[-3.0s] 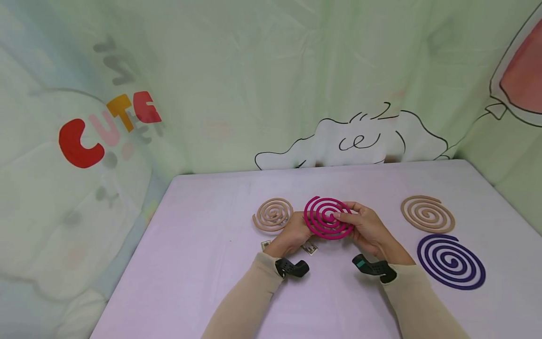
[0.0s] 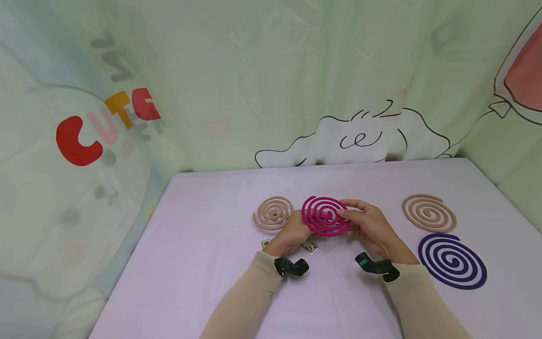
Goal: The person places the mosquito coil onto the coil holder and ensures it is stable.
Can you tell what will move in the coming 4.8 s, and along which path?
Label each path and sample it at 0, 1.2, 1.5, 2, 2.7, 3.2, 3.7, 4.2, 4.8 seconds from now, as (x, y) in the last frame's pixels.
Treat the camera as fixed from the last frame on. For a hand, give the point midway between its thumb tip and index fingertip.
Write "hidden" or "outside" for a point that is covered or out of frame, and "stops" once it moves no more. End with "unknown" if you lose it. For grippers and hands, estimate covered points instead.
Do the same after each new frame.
left hand: (338, 221) (338, 222) (338, 222) (339, 221) (333, 215) (332, 209) stops
right hand: (350, 206) (357, 206) (355, 211) (354, 213) (359, 211) stops

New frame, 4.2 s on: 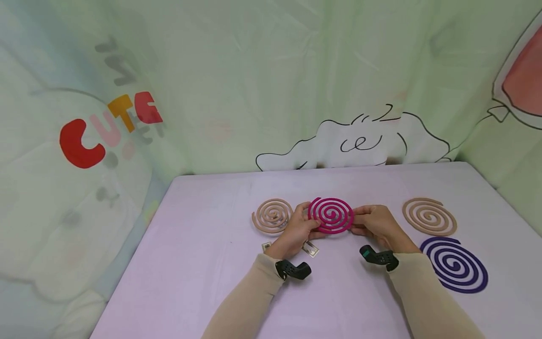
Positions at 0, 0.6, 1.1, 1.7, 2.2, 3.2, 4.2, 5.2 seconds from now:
right hand: (360, 215) (363, 214) (365, 209) (363, 210) (363, 210) (364, 210) (364, 209) (371, 211)

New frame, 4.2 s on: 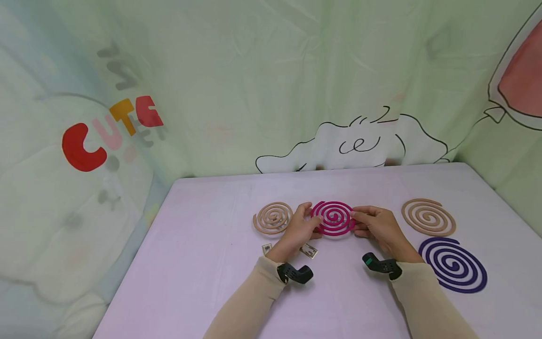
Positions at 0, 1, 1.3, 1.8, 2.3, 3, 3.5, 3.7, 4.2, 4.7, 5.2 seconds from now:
small metal coil holder: (309, 250) (309, 250) (309, 250) (310, 254) (314, 254) (327, 260) (338, 264) (338, 263) (338, 261) (337, 256) (338, 254)
left hand: (329, 209) (322, 212) (322, 225) (321, 245) (324, 255) (336, 261) (346, 263) (347, 262) (347, 259) stops
right hand: (363, 210) (371, 211) (372, 217) (368, 225) (364, 230) (354, 239) (350, 249) stops

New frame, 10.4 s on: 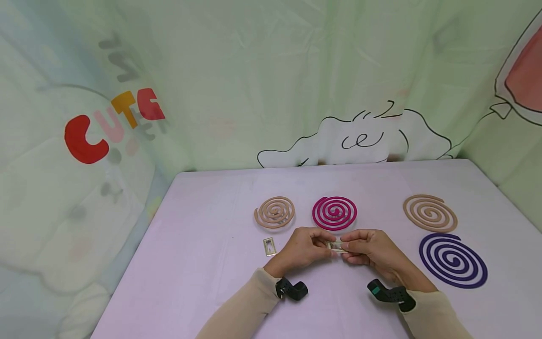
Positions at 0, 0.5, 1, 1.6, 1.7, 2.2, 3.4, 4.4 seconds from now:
right hand: (353, 242) (353, 242) (353, 242) (353, 242) (353, 242) (353, 242) (352, 242) (408, 231)

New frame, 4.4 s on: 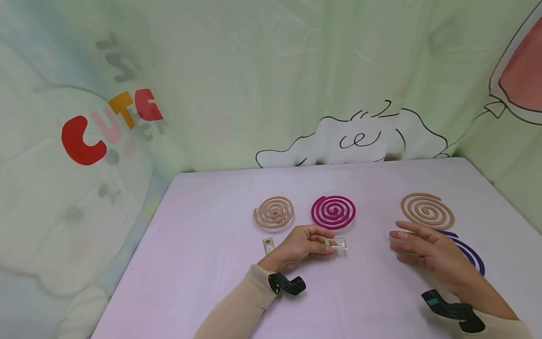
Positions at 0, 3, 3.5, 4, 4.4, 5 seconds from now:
dark purple mosquito coil: (462, 254) hidden (412, 246) (400, 241) (389, 237) (379, 238)

